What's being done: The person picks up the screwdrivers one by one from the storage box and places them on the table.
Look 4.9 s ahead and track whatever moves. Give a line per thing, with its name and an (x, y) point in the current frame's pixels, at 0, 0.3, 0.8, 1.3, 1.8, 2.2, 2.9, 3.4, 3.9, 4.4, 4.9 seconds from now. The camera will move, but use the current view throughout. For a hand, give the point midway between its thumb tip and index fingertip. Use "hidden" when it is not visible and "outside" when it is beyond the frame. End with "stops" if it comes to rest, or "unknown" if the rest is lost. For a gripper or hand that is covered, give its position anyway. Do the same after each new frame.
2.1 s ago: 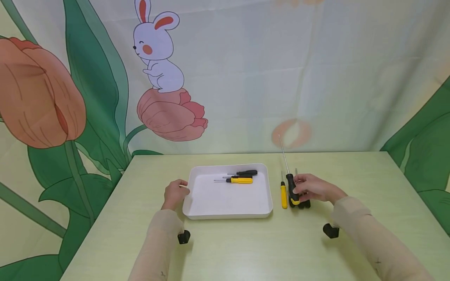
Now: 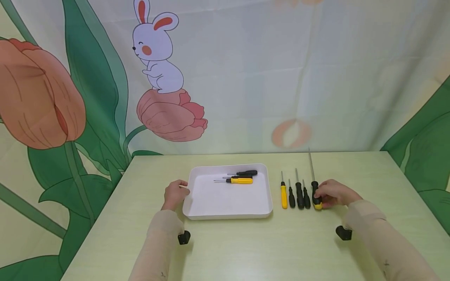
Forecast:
right hand: (300, 189) (299, 189) (299, 189) (298, 189) (298, 189) (298, 186) (298, 174) (286, 171) (275, 172) (259, 173) (248, 174)

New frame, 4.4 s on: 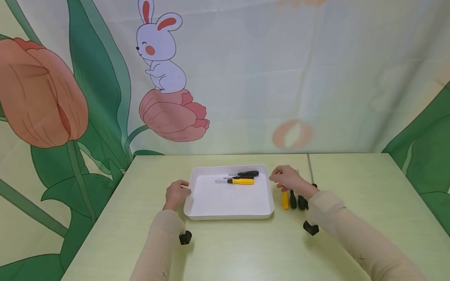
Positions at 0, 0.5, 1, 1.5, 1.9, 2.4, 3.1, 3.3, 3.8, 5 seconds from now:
right hand: (261, 174) (249, 175) (242, 178) (238, 180) (235, 182) (235, 182) (236, 182) (236, 182) (236, 183) (235, 187)

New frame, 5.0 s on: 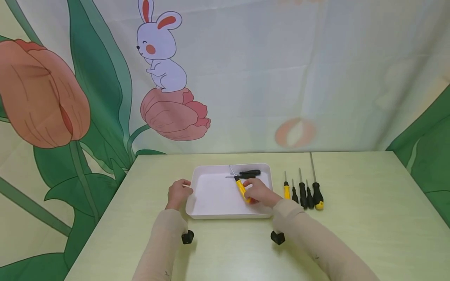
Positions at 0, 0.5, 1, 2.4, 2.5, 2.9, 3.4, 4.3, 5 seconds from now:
yellow-handled screwdriver: (240, 185) (244, 184) (252, 179) (288, 170) (291, 170) (304, 171) (317, 173) (329, 183) (328, 189)
right hand: (237, 186) (240, 187) (247, 182) (277, 174) (280, 174) (291, 174) (302, 177) (313, 187) (312, 191)

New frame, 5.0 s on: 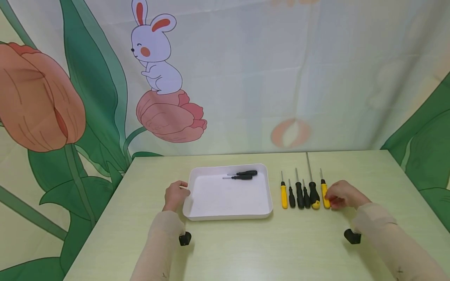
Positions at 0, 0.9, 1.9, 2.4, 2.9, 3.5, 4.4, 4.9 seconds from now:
right hand: (309, 191) (309, 192) (309, 191) (310, 188) (311, 183) (300, 178) (271, 171) (257, 169)

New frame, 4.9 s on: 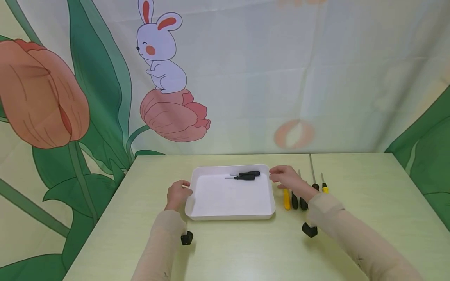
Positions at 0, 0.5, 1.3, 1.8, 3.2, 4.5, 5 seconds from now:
small black screwdriver: (240, 178) (240, 178) (240, 178) (241, 178) (240, 179) (242, 193) (240, 191)
right hand: (260, 170) (247, 172) (241, 178) (237, 180) (238, 182) (240, 192) (236, 190)

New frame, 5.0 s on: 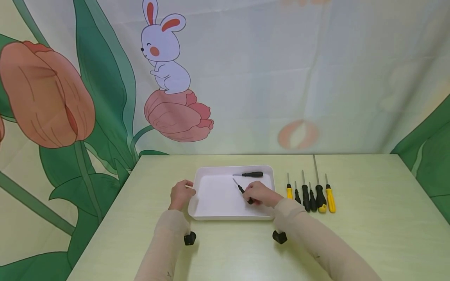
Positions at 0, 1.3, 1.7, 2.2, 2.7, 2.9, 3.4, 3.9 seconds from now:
small black screwdriver: (243, 192) (268, 181) (278, 178) (294, 176) (313, 173) (320, 175) (330, 180) (338, 187)
right hand: (238, 191) (259, 181) (269, 178) (280, 176) (296, 174) (303, 175) (312, 180) (318, 186)

